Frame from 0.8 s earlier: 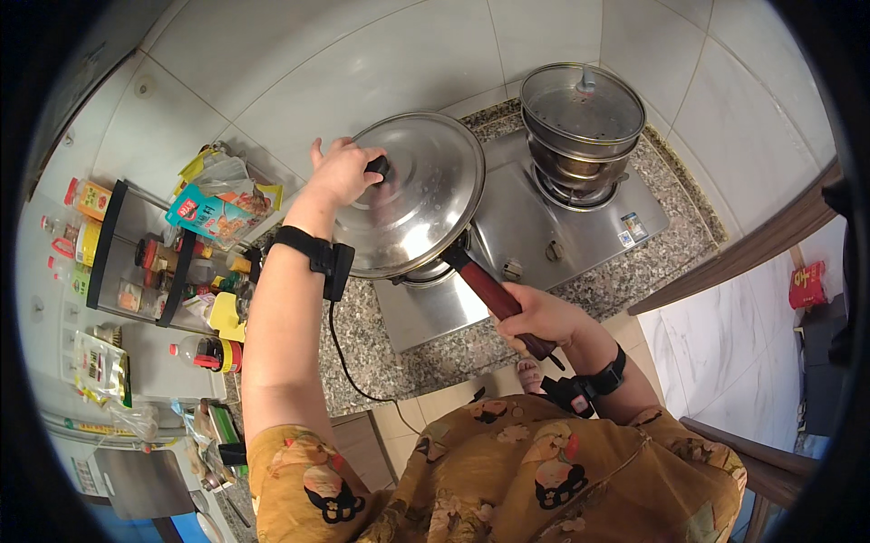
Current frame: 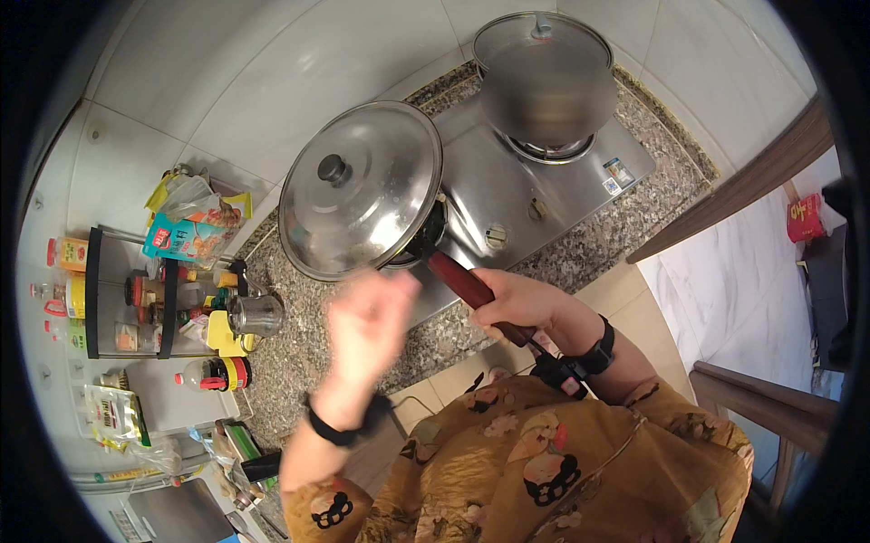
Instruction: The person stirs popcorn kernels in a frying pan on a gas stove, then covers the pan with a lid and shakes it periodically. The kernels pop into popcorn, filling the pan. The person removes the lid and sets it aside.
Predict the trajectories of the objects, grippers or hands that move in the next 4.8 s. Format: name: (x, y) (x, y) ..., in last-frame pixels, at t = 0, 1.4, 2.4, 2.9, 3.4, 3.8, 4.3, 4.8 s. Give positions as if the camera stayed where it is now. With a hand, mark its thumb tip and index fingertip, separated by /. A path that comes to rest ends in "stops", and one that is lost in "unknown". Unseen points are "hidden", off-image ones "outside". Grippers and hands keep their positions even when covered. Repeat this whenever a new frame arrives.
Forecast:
steel lid with black knob: (360, 190) (360, 190) (360, 190) (360, 190) (360, 190) (360, 190) (370, 198) (317, 192)
black frying pan with red handle: (401, 224) (402, 243) (392, 249) (392, 249) (392, 249) (392, 249) (391, 239) (382, 223)
left hand: (407, 276)/(401, 279) (425, 311)/(440, 294) (439, 402)/(453, 387) (505, 511)/(503, 506) outside/(590, 542) (471, 536)/(471, 534) (352, 217)/(338, 190) (270, 209)/(265, 188)
right hand: (472, 321)/(462, 301) (486, 281)/(485, 259) (523, 278)/(516, 268) (500, 481)/(485, 478) (527, 454)/(518, 448) (540, 314)/(529, 325) (457, 338)/(449, 326) (451, 364)/(454, 349)

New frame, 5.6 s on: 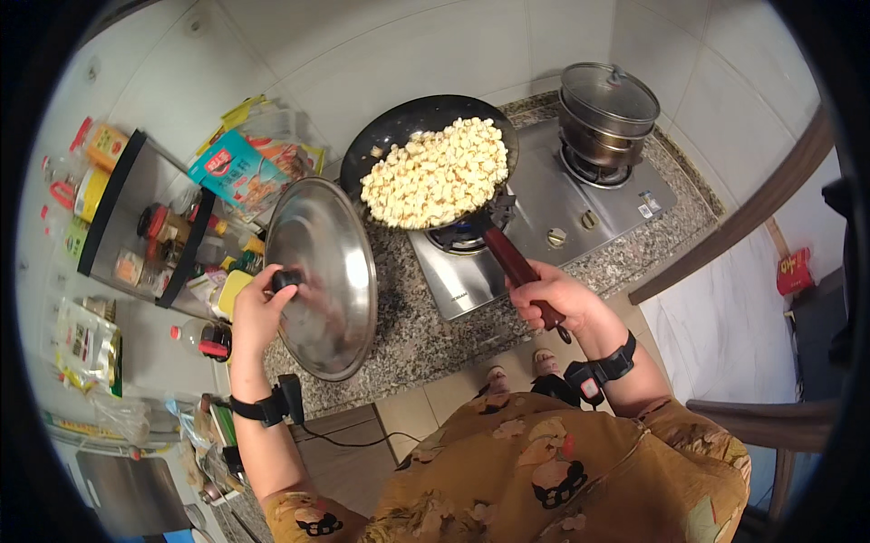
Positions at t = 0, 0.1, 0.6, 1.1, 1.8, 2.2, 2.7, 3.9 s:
steel lid with black knob: (321, 278) (332, 296) (347, 364) (363, 391) (352, 378) (355, 381) (356, 390) (367, 347)
black frying pan with red handle: (430, 163) (444, 178) (465, 184) (464, 191) (451, 168) (449, 177) (455, 193) (446, 191)
left hand: (294, 297)/(287, 279) (300, 308)/(292, 288) (327, 377)/(312, 358) (346, 406)/(330, 392) (331, 393)/(317, 377) (340, 398)/(326, 382) (342, 407)/(325, 391) (359, 347)/(355, 331)
right hand: (528, 315)/(524, 304) (533, 318)/(531, 306) (558, 320)/(553, 308) (557, 311)/(556, 305) (529, 303)/(529, 304) (535, 316)/(535, 315) (535, 322)/(531, 309) (564, 307)/(554, 295)

